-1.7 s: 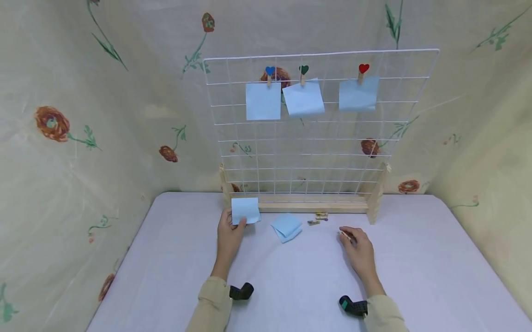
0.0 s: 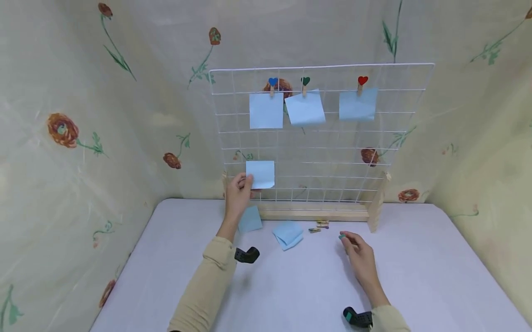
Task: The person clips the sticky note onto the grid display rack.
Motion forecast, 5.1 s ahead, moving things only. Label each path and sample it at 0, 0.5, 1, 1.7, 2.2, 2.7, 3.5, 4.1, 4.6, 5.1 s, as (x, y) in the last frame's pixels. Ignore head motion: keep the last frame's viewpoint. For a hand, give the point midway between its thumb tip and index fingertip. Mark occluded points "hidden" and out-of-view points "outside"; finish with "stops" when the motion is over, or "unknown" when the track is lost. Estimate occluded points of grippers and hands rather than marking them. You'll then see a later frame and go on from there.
light blue sticky note: (260, 174) (262, 167) (263, 163) (264, 158) (265, 155) (267, 153) (269, 148) stops
wooden clothespin with teal heart: (343, 237) (334, 213) (324, 200) (318, 191) (309, 180) (304, 175) (300, 167) (292, 159) (287, 154) (284, 150)
left hand: (264, 174) (266, 169) (266, 166) (267, 160) (266, 157) (266, 152) (269, 148) stops
right hand: (346, 229) (338, 208) (332, 198) (325, 188) (317, 177) (313, 172) (309, 166) (301, 158) (297, 153) (295, 150)

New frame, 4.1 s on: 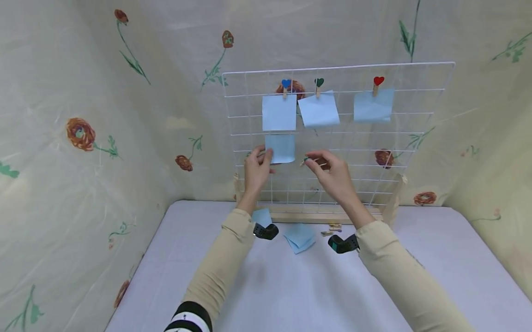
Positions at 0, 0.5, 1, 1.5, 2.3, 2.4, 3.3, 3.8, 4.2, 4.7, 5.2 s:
wooden clothespin with teal heart: (305, 161) (300, 156) (296, 152) (296, 146) (294, 141) (294, 142) (291, 136) (290, 134) stops
right hand: (314, 160) (310, 155) (307, 152) (306, 147) (304, 142) (304, 142) (301, 136) (298, 134) (297, 133) stops

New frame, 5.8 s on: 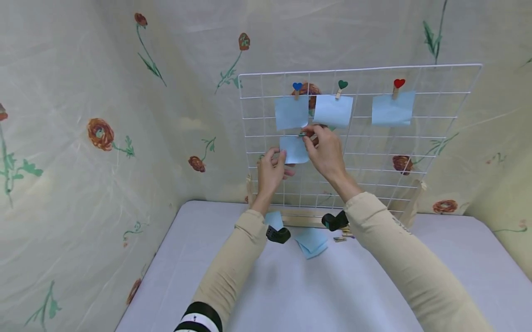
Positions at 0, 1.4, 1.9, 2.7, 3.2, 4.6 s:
left hand: (295, 152) (288, 159) (286, 166) (290, 176) (289, 184) (286, 212)
right hand: (311, 137) (328, 159) (333, 167) (349, 182) (355, 192) (352, 223)

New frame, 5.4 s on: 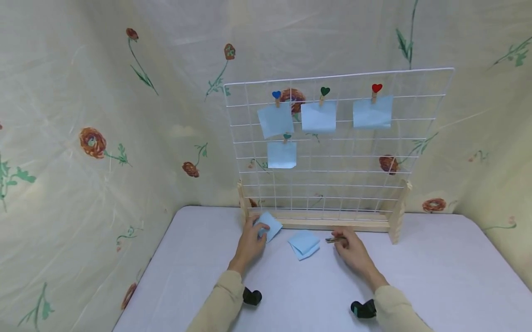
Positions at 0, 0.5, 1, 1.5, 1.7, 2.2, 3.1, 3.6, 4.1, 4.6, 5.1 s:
light blue sticky note: (269, 226) (269, 227) (271, 232) (274, 240) (276, 243) (274, 239) (281, 226) (288, 222) (296, 214) (298, 211) (303, 202)
left hand: (277, 227) (278, 233) (276, 234) (274, 233) (276, 237) (273, 234) (281, 225) (287, 220) (294, 214) (296, 210) (301, 202)
right hand: (340, 233) (339, 235) (338, 239) (342, 237) (341, 237) (340, 238) (339, 240) (337, 241) stops

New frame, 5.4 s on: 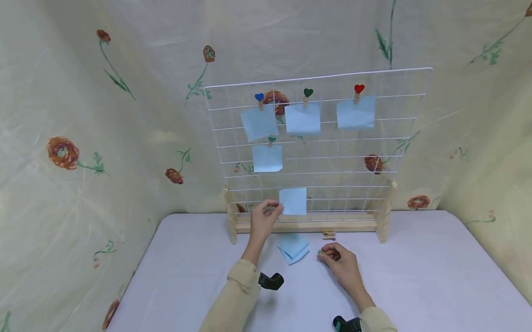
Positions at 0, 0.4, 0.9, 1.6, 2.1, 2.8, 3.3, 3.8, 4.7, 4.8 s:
light blue sticky note: (293, 201) (295, 195) (298, 188) (302, 182) (303, 179) (306, 171) (308, 166) (306, 159) stops
wooden clothespin with teal heart: (321, 253) (320, 253) (322, 247) (330, 226) (325, 212) (327, 193) (326, 181) (327, 173) (321, 163) (320, 163)
left hand: (291, 202) (294, 196) (296, 190) (298, 184) (299, 180) (302, 173) (303, 169) (301, 164) stops
right hand: (327, 247) (327, 247) (328, 241) (335, 221) (334, 208) (336, 192) (336, 180) (336, 173) (329, 164) (329, 162)

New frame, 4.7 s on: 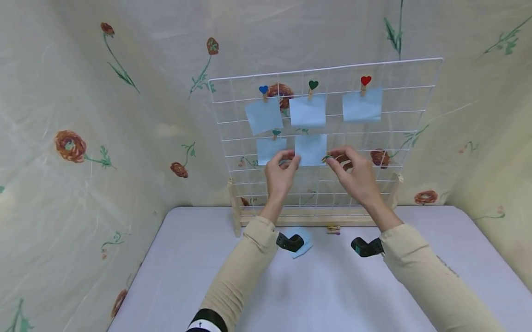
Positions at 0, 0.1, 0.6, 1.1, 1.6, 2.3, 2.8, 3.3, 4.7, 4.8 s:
wooden clothespin with teal heart: (326, 158) (325, 157) (324, 151) (325, 142) (323, 138) (320, 135) stops
right hand: (334, 158) (334, 157) (331, 151) (331, 144) (330, 139) (327, 135) (325, 135) (323, 135) (329, 133) (330, 135)

